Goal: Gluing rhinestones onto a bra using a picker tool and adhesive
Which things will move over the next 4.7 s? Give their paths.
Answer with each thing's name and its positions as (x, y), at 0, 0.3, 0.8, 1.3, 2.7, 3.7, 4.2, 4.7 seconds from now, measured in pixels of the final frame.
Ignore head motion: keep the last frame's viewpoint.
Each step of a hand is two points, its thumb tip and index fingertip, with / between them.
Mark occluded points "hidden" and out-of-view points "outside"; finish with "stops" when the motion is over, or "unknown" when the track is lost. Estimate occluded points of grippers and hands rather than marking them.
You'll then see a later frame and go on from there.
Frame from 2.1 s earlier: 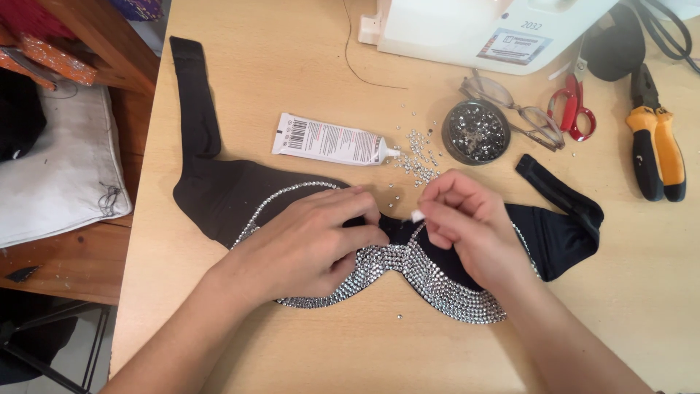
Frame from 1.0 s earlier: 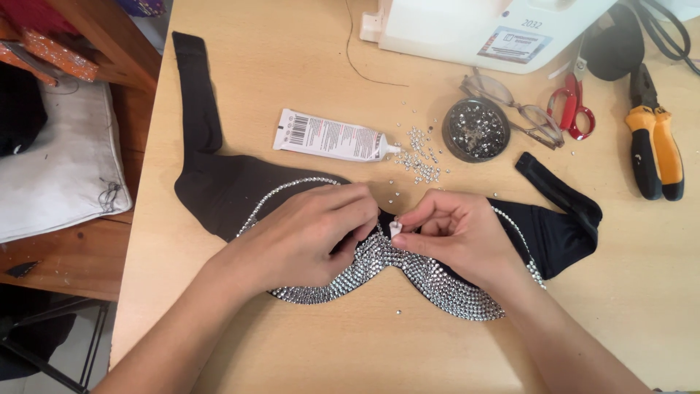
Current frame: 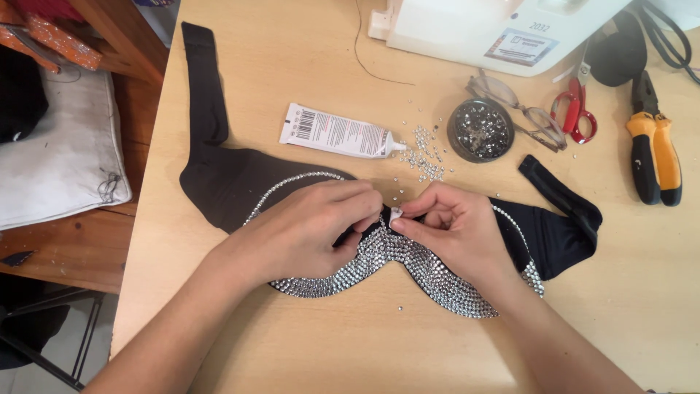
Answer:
small white rhinestone picker tool: (395, 216) (392, 221) (396, 223) (393, 221) (398, 226) (454, 180) (435, 176) (442, 174)
left hand: (353, 226)/(356, 230) (350, 231)/(354, 228) (349, 231)/(356, 228) (349, 230)/(356, 227) (349, 230)/(358, 226) (365, 230)/(398, 167) (380, 209)/(373, 135) (383, 212)/(371, 135)
right hand: (395, 224)/(405, 220) (393, 231)/(403, 227) (396, 234)/(409, 231) (391, 231)/(404, 230) (396, 236)/(409, 235) (450, 183)/(456, 177) (432, 187)/(444, 152) (437, 181)/(443, 170)

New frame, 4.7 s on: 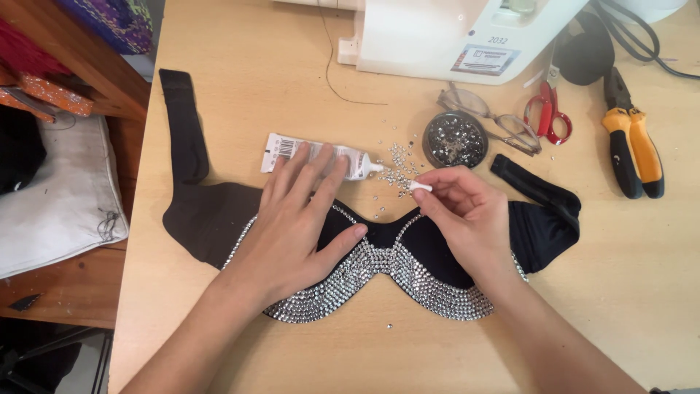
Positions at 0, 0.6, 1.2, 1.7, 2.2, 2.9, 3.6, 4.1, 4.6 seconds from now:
small white rhinestone picker tool: (420, 187) (403, 198) (401, 199) (402, 198) (402, 198) (403, 197) (405, 196) (402, 202) (435, 166)
left hand: (363, 231)/(344, 157) (359, 229)/(353, 167) (348, 230)/(354, 167) (344, 231)/(354, 167) (342, 232)/(354, 169) (338, 231)/(357, 168) (339, 232)/(357, 168) (337, 234)/(355, 168) (349, 225)/(329, 151)
right hand: (416, 194)/(421, 183) (406, 206)/(412, 199) (405, 207)/(411, 201) (405, 207)/(412, 201) (405, 206)/(412, 200) (405, 205)/(413, 201) (407, 205)/(416, 198) (406, 209)/(412, 202) (439, 172)/(446, 170)

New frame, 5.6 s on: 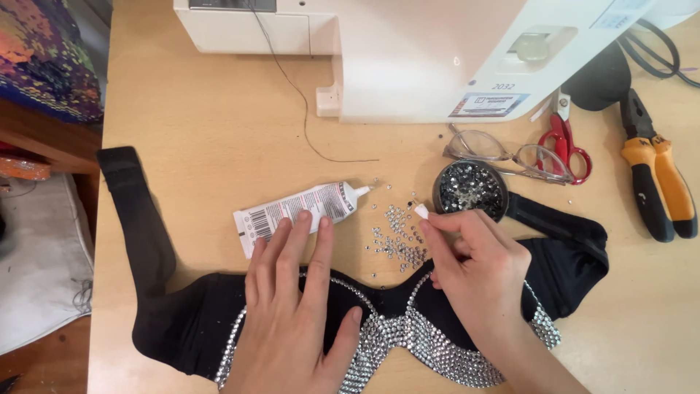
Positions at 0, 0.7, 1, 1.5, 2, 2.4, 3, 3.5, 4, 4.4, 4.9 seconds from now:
small white rhinestone picker tool: (421, 211) (427, 221) (437, 246) (399, 329) (392, 330) (400, 332) (394, 338) (396, 337) (393, 335) (411, 290) (409, 284)
white glue tube: (299, 213) (301, 227) (299, 244) (289, 257) stops
left hand: (358, 309)/(327, 224) (358, 316)/(332, 231) (358, 321)/(332, 238) (327, 354)/(351, 352) (316, 352)/(345, 355) (309, 351)/(354, 354) (322, 359)/(372, 356) (340, 362)/(383, 364) (332, 356)/(379, 365) (331, 353)/(383, 359) (323, 355)/(383, 360)
right hand: (425, 223)/(431, 232) (430, 231)/(438, 236) (447, 252)/(445, 245) (400, 317)/(404, 324) (392, 318)/(395, 326) (399, 315)/(405, 325) (392, 323)/(398, 330) (395, 325)/(396, 330) (392, 321)/(401, 331) (417, 297)/(433, 293) (417, 298)/(401, 271)

